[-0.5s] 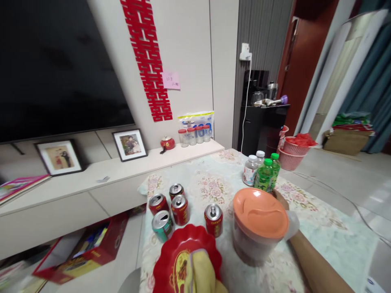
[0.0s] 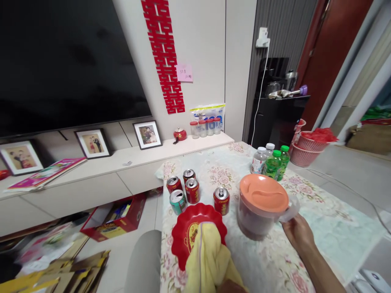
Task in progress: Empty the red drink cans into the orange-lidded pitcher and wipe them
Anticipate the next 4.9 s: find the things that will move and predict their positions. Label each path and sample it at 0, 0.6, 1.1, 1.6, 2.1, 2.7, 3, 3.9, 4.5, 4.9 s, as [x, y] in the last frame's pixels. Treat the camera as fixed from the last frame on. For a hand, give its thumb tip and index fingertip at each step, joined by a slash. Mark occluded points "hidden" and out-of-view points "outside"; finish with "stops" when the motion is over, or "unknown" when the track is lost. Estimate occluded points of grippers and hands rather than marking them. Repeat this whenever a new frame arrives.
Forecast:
yellow cloth: hidden [214, 292] outside stops
red drink can: [221, 201] [221, 201] [221, 201] [224, 200] [199, 213] [198, 223] [198, 226] [201, 227] stops
orange-lidded pitcher: [261, 206] [261, 206] [261, 206] [261, 206] [261, 206] [261, 206] [261, 206] [258, 215] [249, 216] [242, 217]
right hand: [284, 208]/[283, 205] [278, 211]/[283, 204] [280, 210]/[283, 204] [277, 208]/[280, 203] [278, 210]/[282, 205] [298, 216]/[294, 220] [294, 207]/[296, 214] [287, 204]/[307, 224] unknown

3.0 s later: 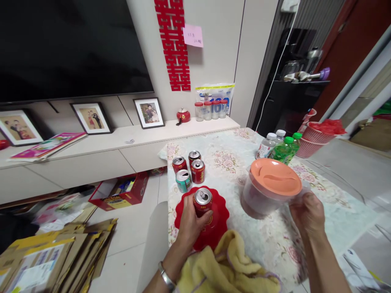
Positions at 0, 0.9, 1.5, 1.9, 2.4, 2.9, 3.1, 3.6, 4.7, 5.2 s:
orange-lidded pitcher: [271, 188] [266, 198] [258, 199] [252, 199] [244, 199] [241, 199] [240, 199] [240, 198] stops
right hand: [304, 193]/[301, 200] [300, 189]/[315, 209] unknown

